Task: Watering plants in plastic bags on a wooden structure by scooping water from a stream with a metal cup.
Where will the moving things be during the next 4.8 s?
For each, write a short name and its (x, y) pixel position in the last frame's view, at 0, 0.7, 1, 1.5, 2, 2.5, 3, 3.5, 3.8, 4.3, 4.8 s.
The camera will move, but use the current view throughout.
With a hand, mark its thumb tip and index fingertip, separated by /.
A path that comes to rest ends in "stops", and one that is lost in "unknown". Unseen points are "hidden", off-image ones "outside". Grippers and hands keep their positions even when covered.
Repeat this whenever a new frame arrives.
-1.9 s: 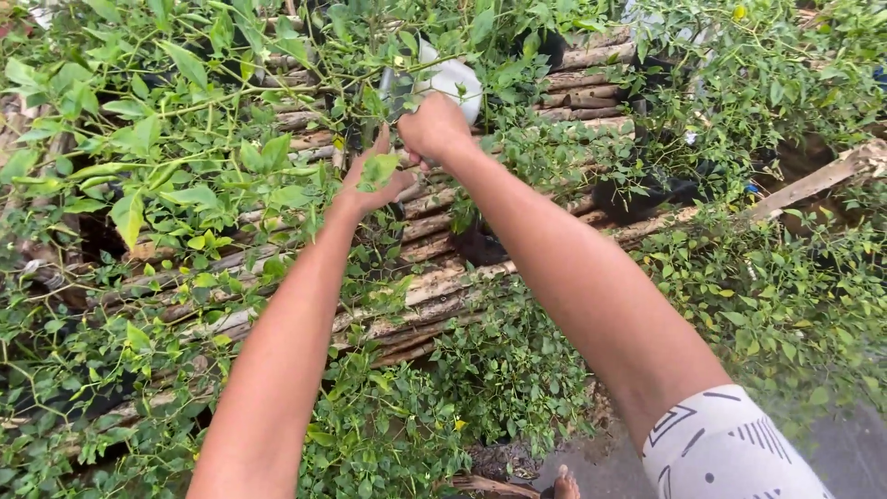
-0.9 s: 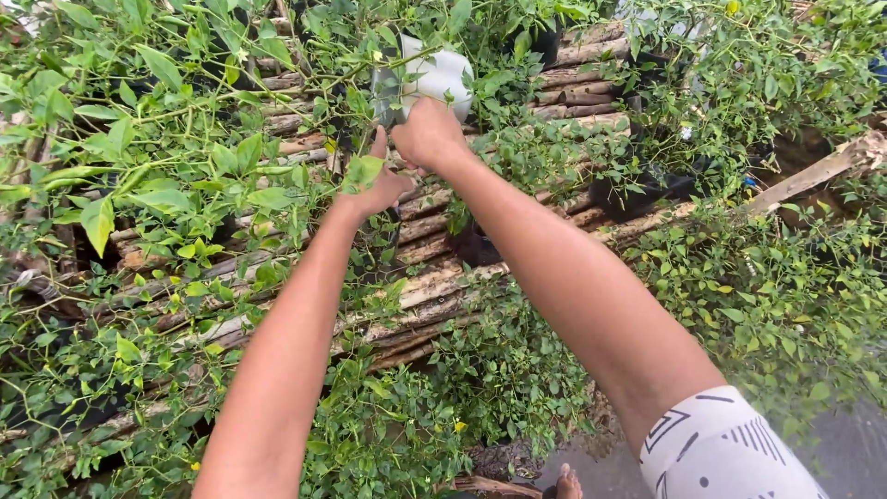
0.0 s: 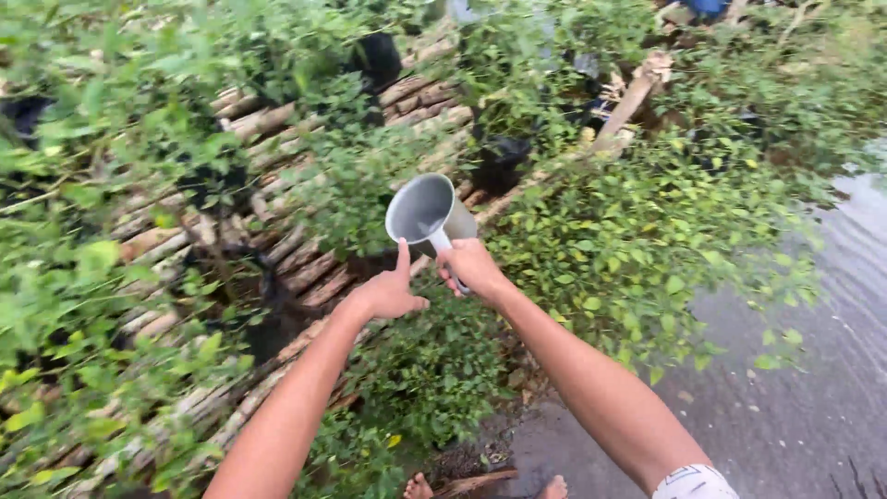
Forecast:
silver metal cup with handle: (431, 215) (707, 241) (756, 281) (771, 249) (759, 133) (739, 116) (757, 93) (761, 99) (758, 101) (748, 105) (751, 104)
left hand: (431, 311)/(405, 248) (694, 324)/(674, 269) (744, 377)/(713, 301) (760, 328)/(738, 270) (752, 197)/(726, 164) (756, 167)/(722, 143) (774, 147)/(732, 132) (788, 148)/(741, 137) (783, 151)/(733, 139) (756, 158)/(717, 143) (748, 159)/(713, 145)
right hand: (438, 260)/(440, 266) (710, 290)/(703, 287) (751, 343)/(766, 341) (775, 309)/(792, 313) (758, 184)/(762, 191) (742, 167)/(732, 171) (763, 142)/(749, 148) (770, 146)/(754, 152) (762, 149)/(756, 160) (742, 155)/(744, 165) (741, 151)/(744, 164)

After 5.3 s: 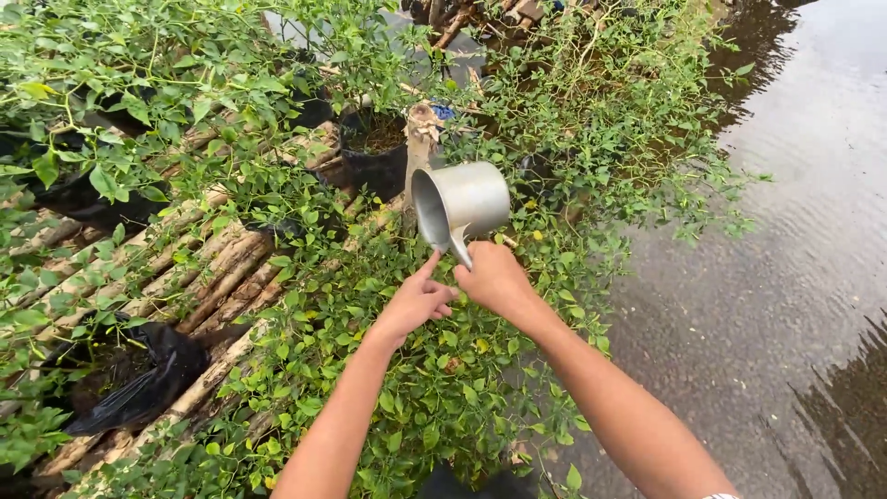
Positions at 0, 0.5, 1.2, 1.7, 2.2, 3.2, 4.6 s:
silver metal cup with handle: (460, 204) (456, 206) (458, 200) (443, 197) (420, 219) (692, 441) (634, 488)
left hand: (457, 294)/(435, 260) (453, 300)/(430, 264) (464, 299)/(433, 259) (461, 299)/(429, 261) (448, 305)/(434, 277) outside/(681, 487) outside/(608, 494)
right hand: (457, 276)/(468, 286) (456, 279)/(464, 289) (453, 278)/(463, 285) (448, 282)/(457, 291) (444, 300)/(448, 315) outside outside

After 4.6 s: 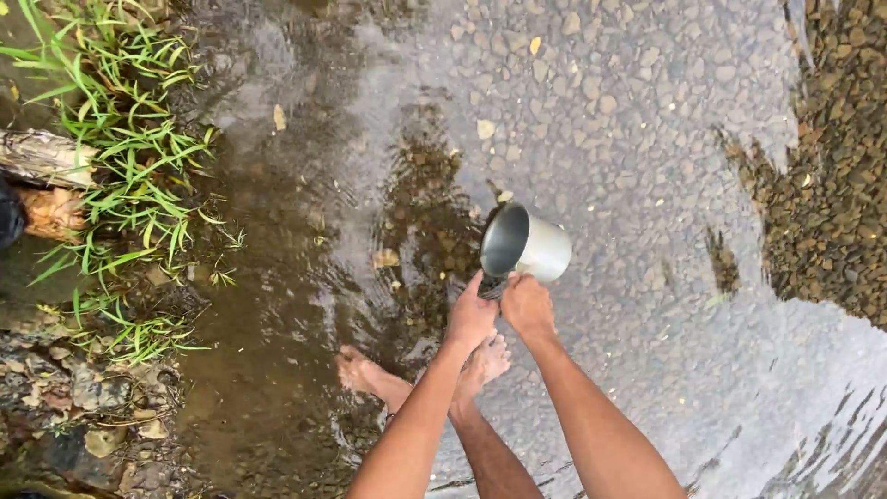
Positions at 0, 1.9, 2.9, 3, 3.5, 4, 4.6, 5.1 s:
left hand: (494, 301)/(481, 274) outside unknown
right hand: (518, 273)/(518, 289) outside unknown

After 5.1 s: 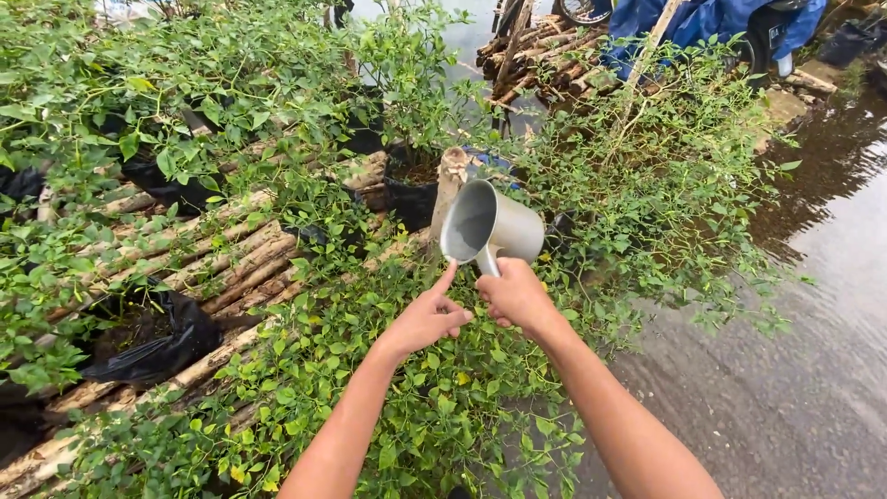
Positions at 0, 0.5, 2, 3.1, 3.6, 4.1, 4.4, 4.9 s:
silver metal cup with handle: (491, 225) (488, 220) (479, 203) (463, 223) (503, 221) (487, 217) (482, 210) (474, 202)
left hand: (467, 316)/(452, 263) (465, 313)/(448, 261) (461, 294)/(443, 246) (462, 326)/(432, 274) (500, 326)/(468, 276) (494, 313)/(459, 272) (480, 300)/(453, 262) (464, 291)/(443, 253)
right hand: (485, 286)/(481, 284) (481, 285)/(476, 284) (475, 268)/(471, 266) (469, 294)/(463, 286) (504, 291)/(498, 287) (494, 285)/(491, 286) (488, 275)/(487, 265) (473, 268)/(476, 259)

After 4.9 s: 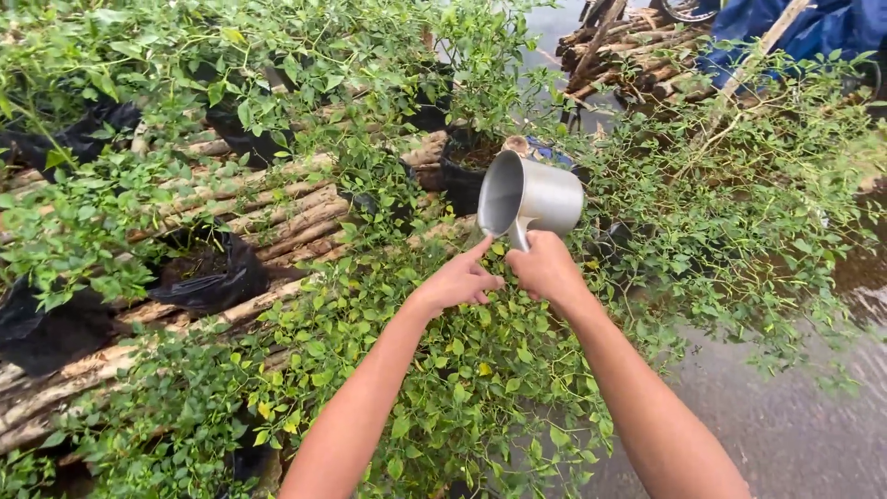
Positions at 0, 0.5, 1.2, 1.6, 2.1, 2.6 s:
silver metal cup with handle: (529, 194) (518, 189) (494, 197) (512, 213) (537, 213) (533, 220)
left hand: (503, 282)/(488, 241) (488, 273)/(475, 234) (467, 278)/(455, 243) (488, 286)/(475, 256) (503, 294)/(492, 255) (501, 307)/(492, 266)
right hand: (516, 261)/(521, 253) (501, 256)/(504, 252) (483, 267)/(486, 263) (499, 280)/(498, 279) (519, 284)/(517, 285) (523, 291)/(524, 288)

